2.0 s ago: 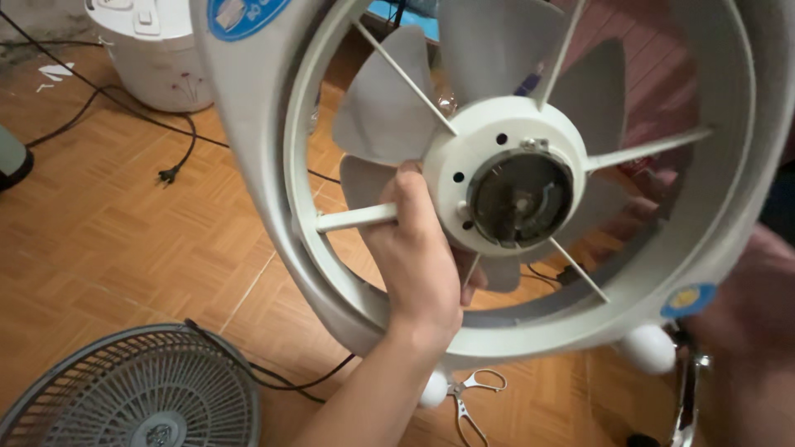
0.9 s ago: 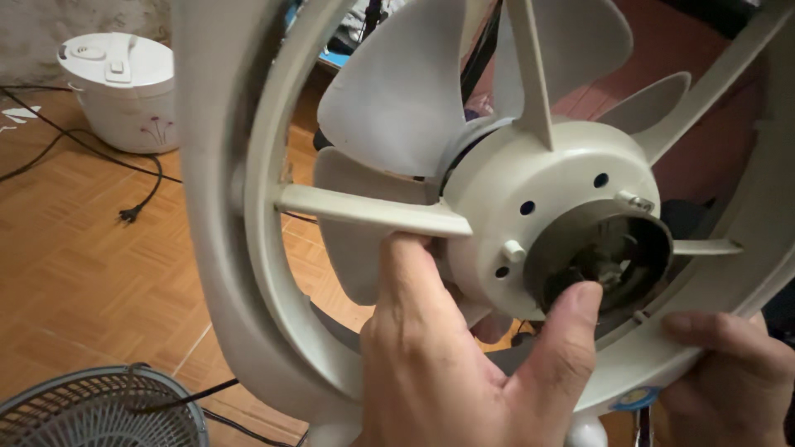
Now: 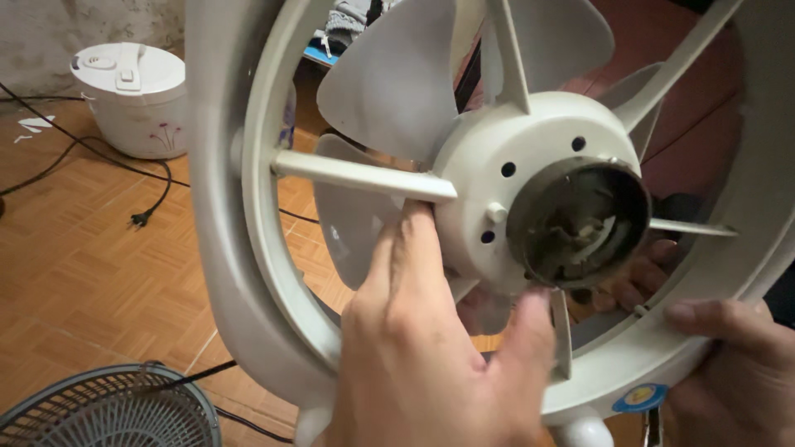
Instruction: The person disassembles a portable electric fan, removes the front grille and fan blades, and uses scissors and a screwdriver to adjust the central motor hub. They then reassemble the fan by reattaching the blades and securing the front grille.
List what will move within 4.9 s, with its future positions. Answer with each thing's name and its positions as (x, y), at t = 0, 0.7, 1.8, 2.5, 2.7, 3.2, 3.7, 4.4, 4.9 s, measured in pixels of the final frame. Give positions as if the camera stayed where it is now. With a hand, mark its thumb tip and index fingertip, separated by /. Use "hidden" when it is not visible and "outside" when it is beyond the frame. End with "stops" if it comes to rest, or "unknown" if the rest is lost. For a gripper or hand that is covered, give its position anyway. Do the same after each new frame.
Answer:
white box fan: (522, 186) (516, 154) (387, 190) (403, 178) (466, 152) (504, 152) (514, 158) (493, 171) (494, 166)
left hand: (534, 299)/(422, 180) (547, 275)/(532, 210) (619, 320)/(500, 206) (603, 309)/(511, 202) (527, 246)/(496, 201) (481, 235)/(477, 208) (404, 181)/(412, 164) (488, 228)/(495, 240) (439, 228)/(433, 207)
right hand: (676, 304)/(650, 254) (643, 302)/(607, 247) (610, 271)/(593, 251) (614, 291)/(612, 269) (589, 284)/(550, 249) (619, 292)/(629, 254) (627, 301)/(637, 259) (610, 298)/(617, 282) (612, 293)/(613, 275)

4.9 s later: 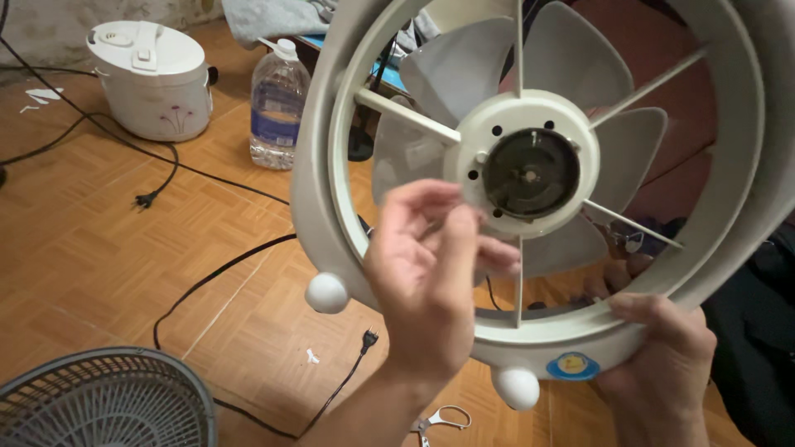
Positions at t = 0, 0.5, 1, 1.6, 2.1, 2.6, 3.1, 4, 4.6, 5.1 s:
white box fan: (522, 159) (524, 155) (523, 146) (510, 148) (492, 166) (500, 159) (513, 150) (528, 139) (525, 144) (546, 149)
left hand: (463, 213)/(459, 192) (511, 216)/(515, 197) (524, 203)/(532, 191) (631, 277)/(585, 191) (656, 364)/(604, 243) (658, 365)/(576, 200) (644, 379)/(582, 204) (616, 317)/(518, 166) (637, 317)/(595, 210) (600, 312)/(553, 250)
right hand: (628, 299)/(631, 282) (638, 306)/(627, 271) (646, 302)/(634, 261) (682, 328)/(647, 281) (680, 367)/(668, 345) (662, 342)/(652, 328) (661, 330)/(628, 294) (666, 327)/(619, 264) (664, 326)/(638, 279) (659, 322)/(649, 291)

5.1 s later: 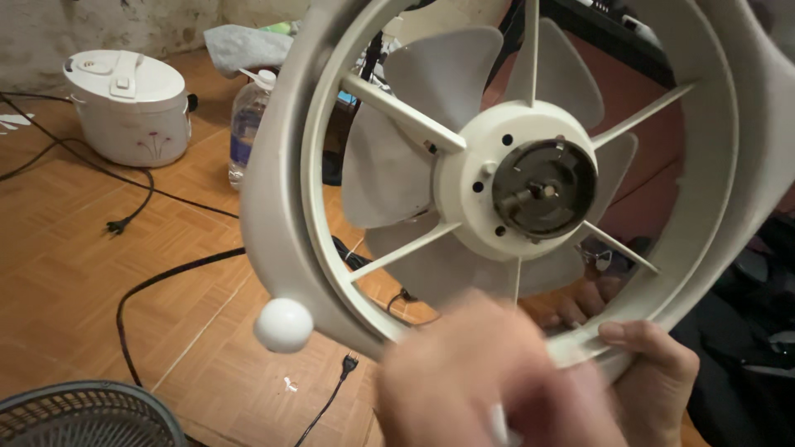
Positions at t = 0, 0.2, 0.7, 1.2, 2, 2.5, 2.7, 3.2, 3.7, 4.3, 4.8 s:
white box fan: (509, 174) (506, 182) (515, 180) (513, 191) (503, 199) (497, 206) (504, 204) (515, 200) (522, 198) (507, 203) (507, 203)
left hand: (555, 303)/(511, 249) (534, 259)/(457, 176) (521, 253)/(485, 156) (513, 269)/(478, 183) (494, 278)/(490, 175) (550, 274)/(460, 222) (559, 267)/(475, 222) (571, 282)/(522, 220) (566, 306)/(547, 209) (578, 293)/(490, 238) (556, 281)/(487, 225)
right hand: (618, 326)/(608, 299) (612, 334)/(610, 307) (621, 326)/(621, 295) (623, 339)/(628, 304) (620, 346)/(634, 327) (624, 341)/(616, 301) (630, 343)/(618, 302) (626, 332)/(611, 273) (624, 335)/(610, 269) (616, 345)/(608, 271) (629, 356)/(623, 305)

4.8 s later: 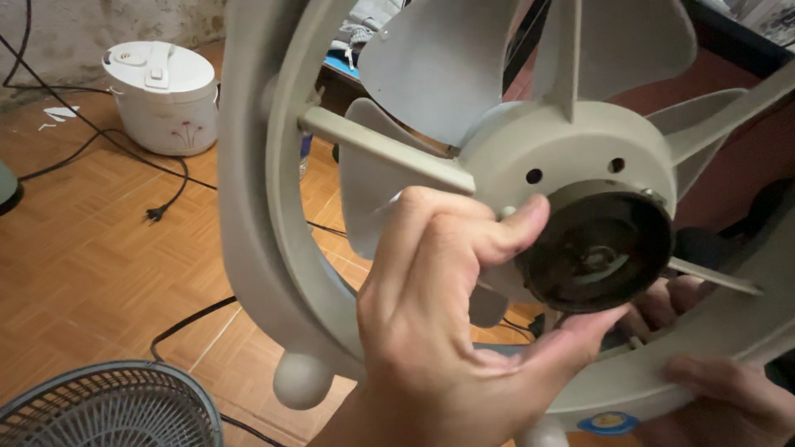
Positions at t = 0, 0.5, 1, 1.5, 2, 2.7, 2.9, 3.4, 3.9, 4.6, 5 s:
white box fan: (547, 186) (553, 195) (562, 194) (565, 200) (555, 192) (560, 186) (556, 202) (494, 252) (473, 292) (464, 329) (467, 335)
left hand: (609, 294)/(525, 226) (597, 302)/(527, 216) (627, 313)/(516, 245) (620, 314)/(541, 207) (569, 286)/(544, 184) (384, 205)/(321, 130) (365, 255)/(377, 206) (503, 252)/(491, 218) (422, 228)/(447, 237) (455, 265)/(465, 253) (480, 285)/(471, 256)
right hand: (685, 365)/(679, 306) (687, 359)/(692, 314) (688, 373)/(704, 330) (689, 380)/(692, 332) (663, 365)/(634, 301) (679, 343)/(652, 303) (689, 342)/(658, 293) (629, 316)/(559, 296) (595, 331)/(541, 322) (547, 354)/(507, 362) (547, 362)/(506, 369)

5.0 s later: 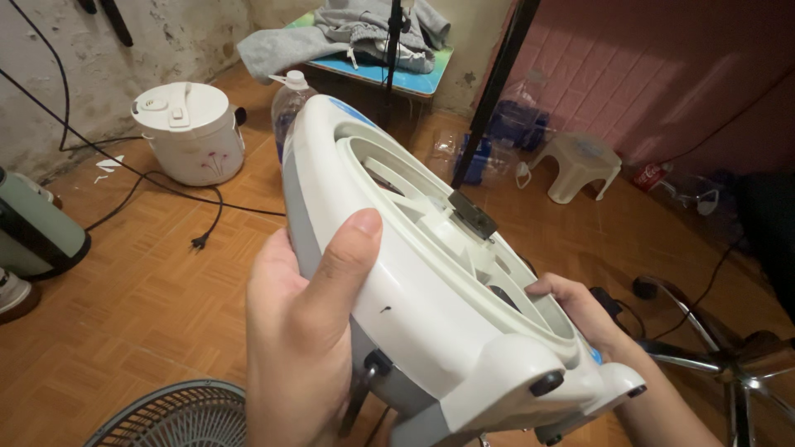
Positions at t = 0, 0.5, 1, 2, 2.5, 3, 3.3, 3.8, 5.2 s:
white box fan: (429, 273) (438, 263) (439, 219) (411, 277) (391, 266) (394, 263) (392, 262) (388, 214) hidden
left hand: (358, 220)/(383, 197) (379, 224)/(386, 200) (341, 243)/(345, 233) (337, 312)/(335, 290) (323, 298)/(318, 288) (323, 305)/(316, 287) (324, 324)/(315, 316) (475, 328)/(490, 341) outside
right hand: (534, 291)/(499, 302) (538, 297)/(503, 298) (531, 280)/(519, 270) (458, 307)/(460, 293) (444, 286)/(447, 272) (441, 282)/(444, 269) (446, 291)/(459, 271) (696, 395)/(693, 408) outside

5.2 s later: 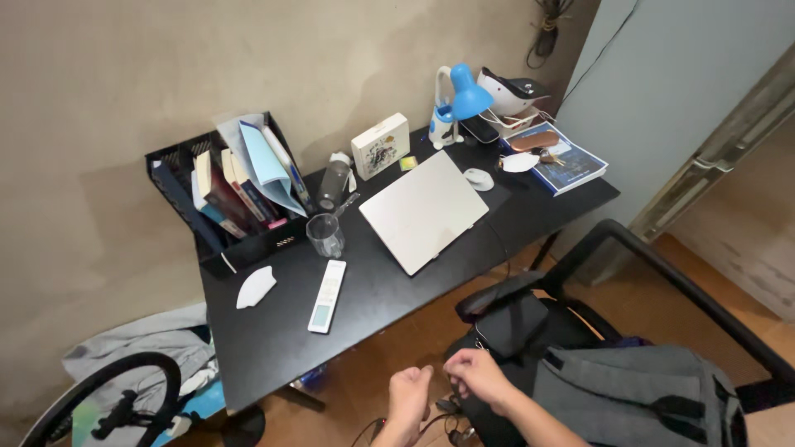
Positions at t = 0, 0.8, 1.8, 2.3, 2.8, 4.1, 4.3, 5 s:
pink pen: hidden hidden (472, 120) (469, 125) (504, 114) (285, 304) (285, 337) outside
thin white pen refill: hidden hidden hidden hidden hidden hidden (313, 279) (452, 385)
left hand: (428, 366)/(424, 386) (405, 287)/(401, 305) (459, 251)/(457, 254) (458, 243)/(457, 242) (451, 189)/(449, 194) (271, 335)/(275, 327) (273, 374)/(276, 364) outside
right hand: (449, 366)/(448, 372) (477, 191)/(475, 195) (472, 118)/(475, 119) (476, 110)/(477, 111) (498, 111)/(494, 110) (301, 277)/(298, 275) (326, 251)/(323, 253) (486, 347)/(480, 354)

